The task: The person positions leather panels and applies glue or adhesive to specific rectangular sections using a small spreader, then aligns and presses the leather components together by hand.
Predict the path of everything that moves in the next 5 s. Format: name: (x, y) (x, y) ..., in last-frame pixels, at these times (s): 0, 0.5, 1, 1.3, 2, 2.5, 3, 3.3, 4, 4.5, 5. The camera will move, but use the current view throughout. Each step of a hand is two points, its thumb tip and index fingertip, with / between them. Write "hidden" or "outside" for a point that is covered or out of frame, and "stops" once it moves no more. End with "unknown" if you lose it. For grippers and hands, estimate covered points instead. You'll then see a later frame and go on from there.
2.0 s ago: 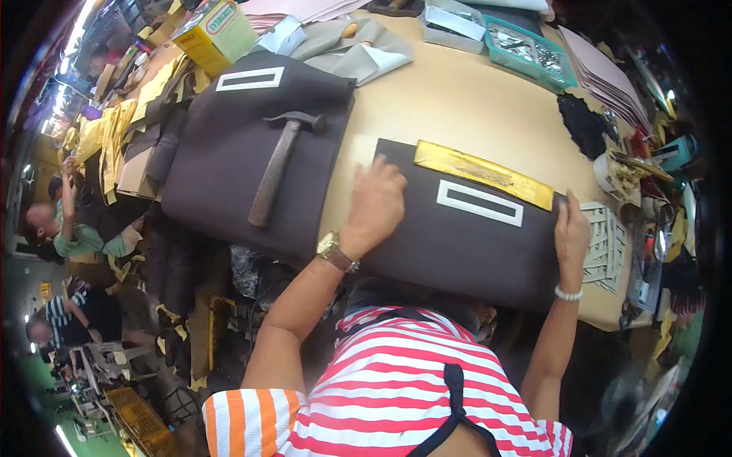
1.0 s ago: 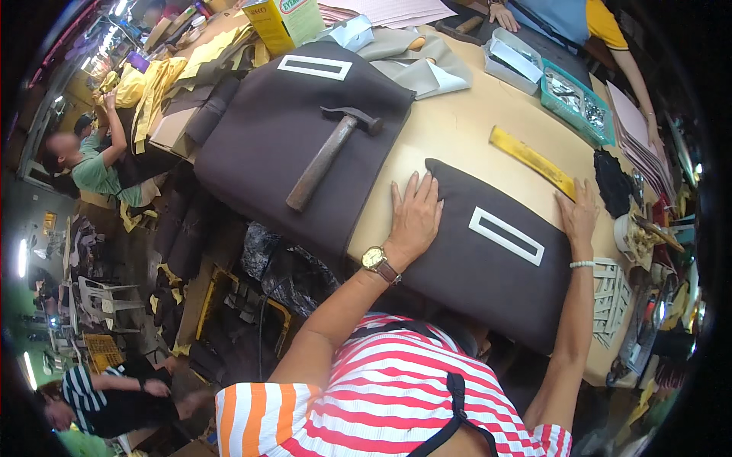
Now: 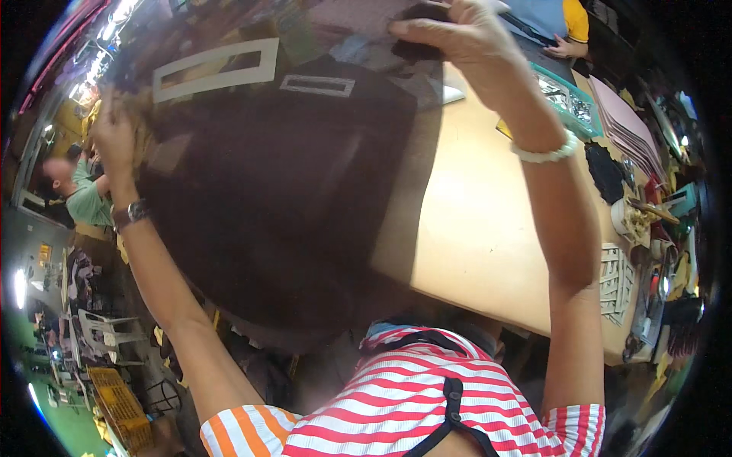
claw hammer: hidden hidden hidden hidden (462, 165) (353, 173) stops
dark brown leather panel with white frame: (280, 183) (303, 160) (323, 150) (315, 151) (339, 149) stops
dark brown leather panel: hidden hidden hidden hidden hidden hidden hidden hidden (607, 306) (499, 246) (508, 249)
left hand: (119, 102)/(110, 83) (247, 86)/(247, 69) (338, 78)/(322, 59) (329, 96)/(316, 74) (343, 97)/(329, 74) (326, 97)/(326, 79) (333, 83)/(324, 57) (472, 236)/(487, 196) (528, 356)/(552, 295) (417, 218)/(395, 173) (428, 195)/(430, 151)
right hand: (398, 25)/outside (406, 91)/(418, 74) (407, 87)/(423, 75) (407, 124)/(414, 122) (483, 152)/(485, 135) (373, 152)/(369, 134) (540, 331)/(560, 325) (553, 378)/(562, 380) (617, 334)/(614, 307) (518, 277)/(546, 262) (575, 246)/(587, 237)

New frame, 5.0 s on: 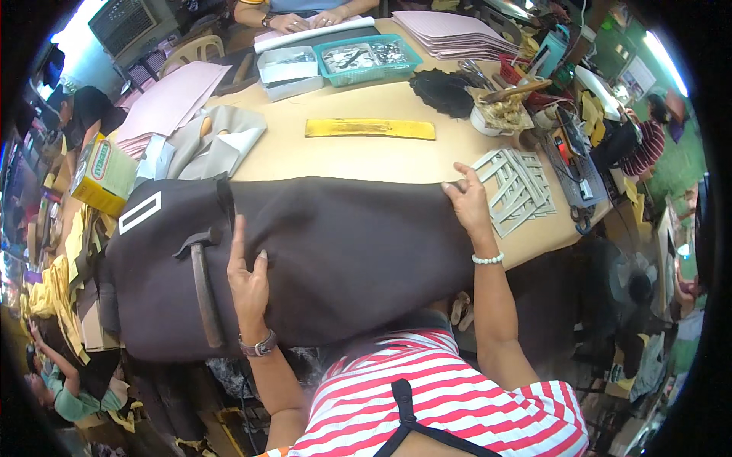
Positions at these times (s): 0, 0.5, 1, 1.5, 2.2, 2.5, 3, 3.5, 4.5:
yellow template strip: (371, 128) (371, 128) (371, 128) (364, 128) (359, 211) (362, 204) (360, 195) stops
dark brown leather panel: (355, 257) (358, 235) (367, 242) (371, 254) stops
left hand: (265, 256)/(242, 218) (280, 279)/(261, 243) (380, 307)/(359, 268) (391, 319)/(368, 279) (323, 260)/(302, 237) (307, 243)/(299, 224) stops
right hand: (445, 185)/(454, 166) (470, 206)/(463, 185) (431, 260)/(442, 230) (369, 128)/(374, 114) (430, 193)/(431, 180) (440, 207)/(439, 192) stops

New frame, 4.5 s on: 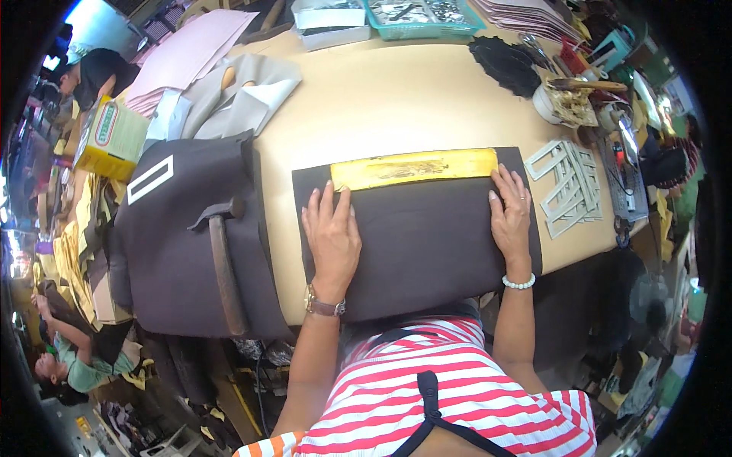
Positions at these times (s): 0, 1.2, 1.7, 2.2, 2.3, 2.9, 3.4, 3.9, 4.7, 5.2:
white rectangular frame: hidden (572, 212) (467, 178) (424, 196) (423, 196) (422, 196) (421, 197) (424, 191) (422, 192) (417, 193)
left hand: (348, 211)/(344, 189) (348, 199)/(357, 180) (355, 176)/(357, 174) (364, 195)/(360, 178) (368, 198)/(360, 178) (369, 198)/(360, 177) (368, 199)/(361, 178) (362, 222)/(377, 200) (358, 226)/(374, 198) (357, 234)/(359, 204)
right hand: (494, 194)/(496, 173) (600, 204)/(604, 195) (521, 194)/(524, 168) (472, 192)/(479, 169) (471, 191)/(479, 169) (472, 191)/(487, 170) (470, 190)/(480, 178) (393, 211)/(387, 186) (401, 224)/(398, 193) (466, 179)/(463, 156)

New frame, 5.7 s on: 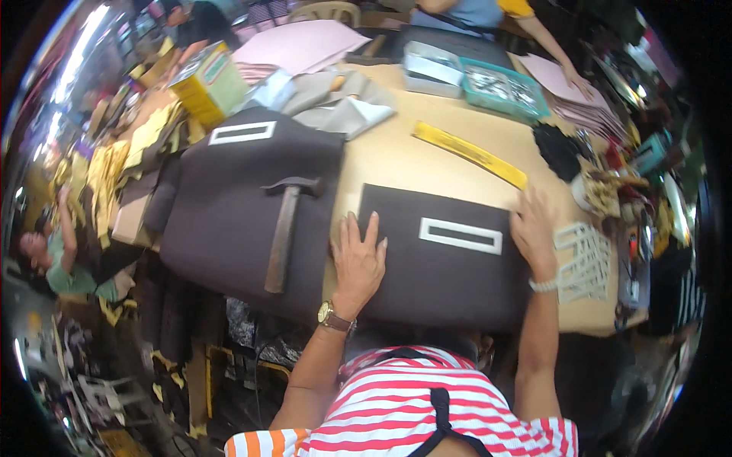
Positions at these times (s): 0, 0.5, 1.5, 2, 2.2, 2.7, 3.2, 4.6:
claw hammer: (282, 228) hidden hidden hidden hidden (387, 207) (281, 220) (284, 220)
dark brown leather panel: (440, 257) (370, 227) (251, 223) (257, 218) (251, 211) (271, 198) stops
white rectangular frame: (461, 235) (412, 195) (241, 131) stops
left hand: (380, 243)/(376, 218) (249, 260)/(230, 220) (202, 141)/(188, 127) (262, 128)/(240, 119) (268, 128)/(240, 120) unknown
right hand: (514, 216)/(522, 193) (550, 177)/(554, 155) (333, 115)/(349, 86) (337, 189)/(334, 145) (323, 195)/(313, 143) (422, 180)/(443, 139) (310, 199)/(309, 164) (599, 320)/(608, 294)

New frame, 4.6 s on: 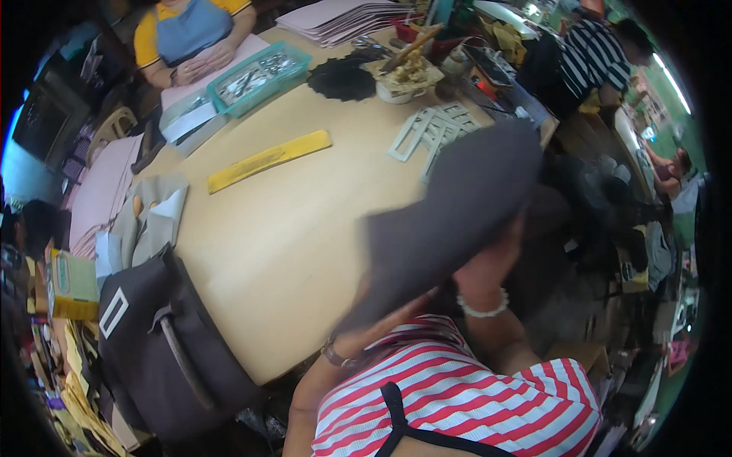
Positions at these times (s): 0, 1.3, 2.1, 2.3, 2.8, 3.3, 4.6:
dark brown leather panel: (446, 223) (307, 260) (304, 271) (294, 286) (298, 270) (312, 270) (324, 269)
right hand: (486, 201)/(478, 163) (346, 180)/(355, 149) (332, 214)/(329, 186) (311, 237)/(286, 226) (303, 182)/(275, 162) (337, 182)/(333, 155) (282, 155)/(270, 138)

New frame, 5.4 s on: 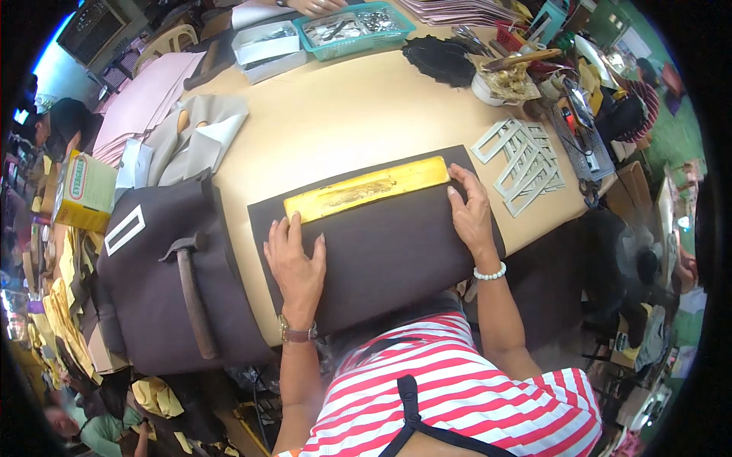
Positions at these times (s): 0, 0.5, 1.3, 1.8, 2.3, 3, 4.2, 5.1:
right hand: (452, 191)/(453, 170) (448, 197)/(445, 177) (446, 196)/(443, 176) (444, 195)/(442, 175) (447, 194)/(446, 175) (443, 195)/(441, 176) (497, 187)/(497, 179) (544, 172)/(549, 173)

